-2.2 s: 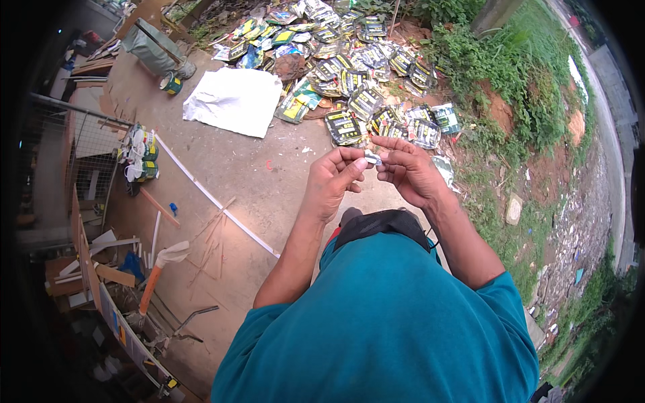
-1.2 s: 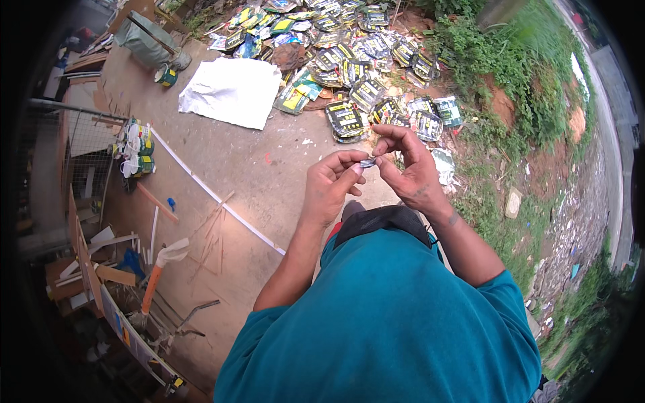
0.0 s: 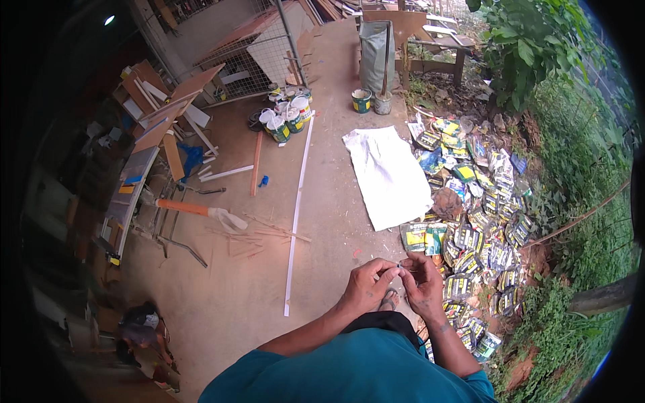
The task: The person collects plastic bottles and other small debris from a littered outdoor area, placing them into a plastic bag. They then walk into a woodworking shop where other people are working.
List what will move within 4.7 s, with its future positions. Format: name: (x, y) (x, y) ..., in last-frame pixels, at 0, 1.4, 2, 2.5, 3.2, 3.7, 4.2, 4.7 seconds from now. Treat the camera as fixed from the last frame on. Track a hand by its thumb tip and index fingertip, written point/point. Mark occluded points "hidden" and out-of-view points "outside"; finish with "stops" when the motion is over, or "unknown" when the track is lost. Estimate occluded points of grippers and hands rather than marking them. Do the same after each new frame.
left hand: (397, 270)/(395, 267) (281, 176)/(277, 177) (272, 192)/(273, 191) (255, 166)/(255, 169) (274, 132)/(271, 137) (304, 124)/(304, 131) (345, 138)/(341, 145) (382, 146)/(383, 158)
right hand: (402, 272)/(409, 255) (382, 166)/(383, 165) (378, 117)/(379, 120) (369, 126)/(370, 130) (358, 103)/(358, 105) (347, 60)/(349, 61) (301, 86)/(303, 85) (253, 141)/(255, 140)

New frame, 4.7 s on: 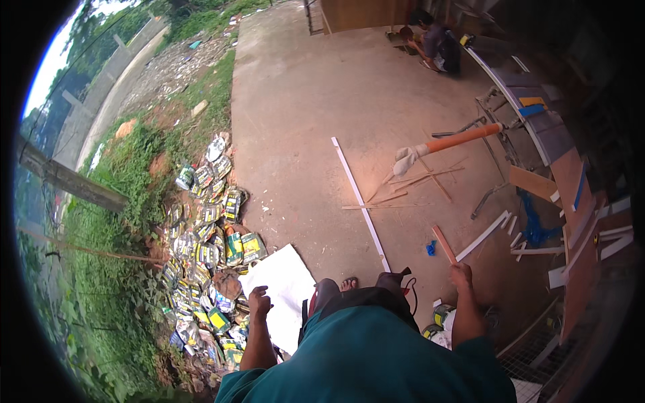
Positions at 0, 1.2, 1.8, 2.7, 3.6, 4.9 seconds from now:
left hand: (268, 300)/(267, 289) (241, 226)/(241, 225) (262, 124)/(264, 125) (364, 34)/(363, 35) (464, 21)/(465, 21) (498, 46)/(495, 47)
right hand: (451, 268)/(450, 270) (378, 153)/(381, 158) (366, 93)/(368, 99) (417, 86)/(418, 92) (499, 27)/(502, 30) (548, 67)/(555, 77)

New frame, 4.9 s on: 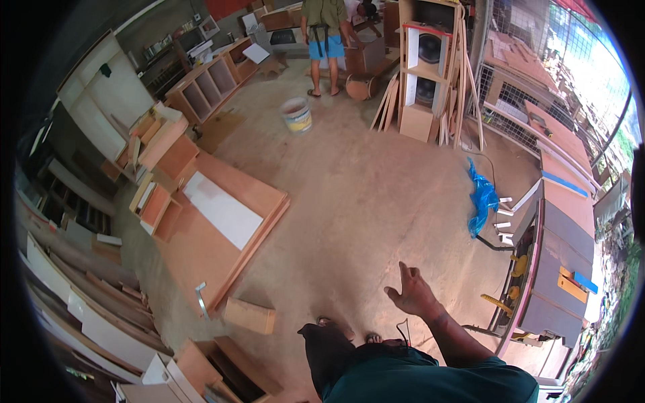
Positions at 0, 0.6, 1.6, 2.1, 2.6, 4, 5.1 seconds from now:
left hand: (296, 386)/(301, 388) (232, 263)/(235, 265) (263, 189)/(265, 194) (230, 149)/(232, 150) (233, 127)/(236, 130) (235, 76)/(235, 77) (268, 54)/(268, 55)
right hand: (386, 292)/(403, 263) (423, 259)/(427, 265) (343, 114)/(345, 117) (316, 110)/(318, 113) (277, 80)/(279, 83) (276, 71)/(274, 74) (309, 40)/(310, 43)

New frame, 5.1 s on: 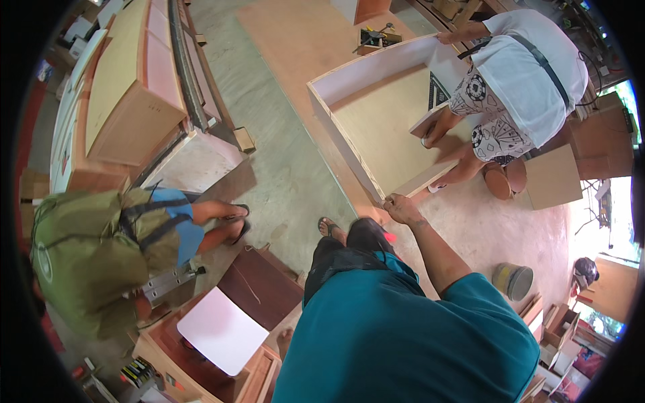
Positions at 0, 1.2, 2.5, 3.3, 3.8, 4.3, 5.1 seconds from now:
left hand: (290, 324)/(291, 326) (162, 23)/(163, 21) outside outside outside outside outside
right hand: (385, 202)/(389, 200) (234, 17)/(240, 19) outside outside outside outside outside

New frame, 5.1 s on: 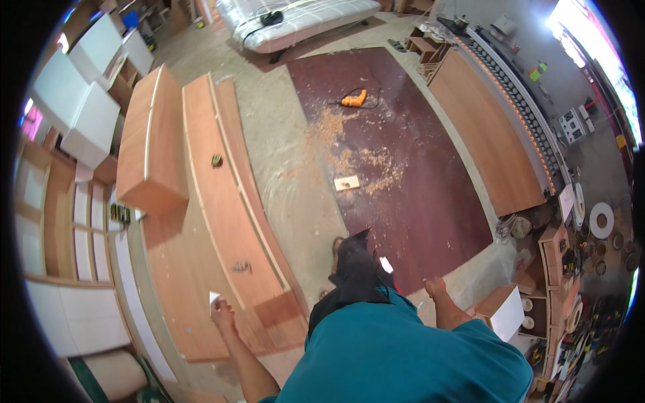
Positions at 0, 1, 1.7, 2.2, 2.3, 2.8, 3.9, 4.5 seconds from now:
small silver metal piece: hidden hidden hidden hidden hidden (167, 44) (144, 44) (143, 30)
left hand: (222, 302)/(224, 303) (196, 144)/(197, 142) (199, 96)/(198, 97) (200, 77)/(200, 80) (192, 66)/(192, 69) (169, 43)/(168, 43) (144, 43)/(145, 45) (146, 28)/(145, 29)
right hand: (423, 279)/(427, 284) (310, 95)/(318, 101) (274, 35)/(281, 36) (224, 6)/(226, 10) (220, 6)/(223, 9) (212, 1)/(215, 3) outside (158, 6)/(160, 4)

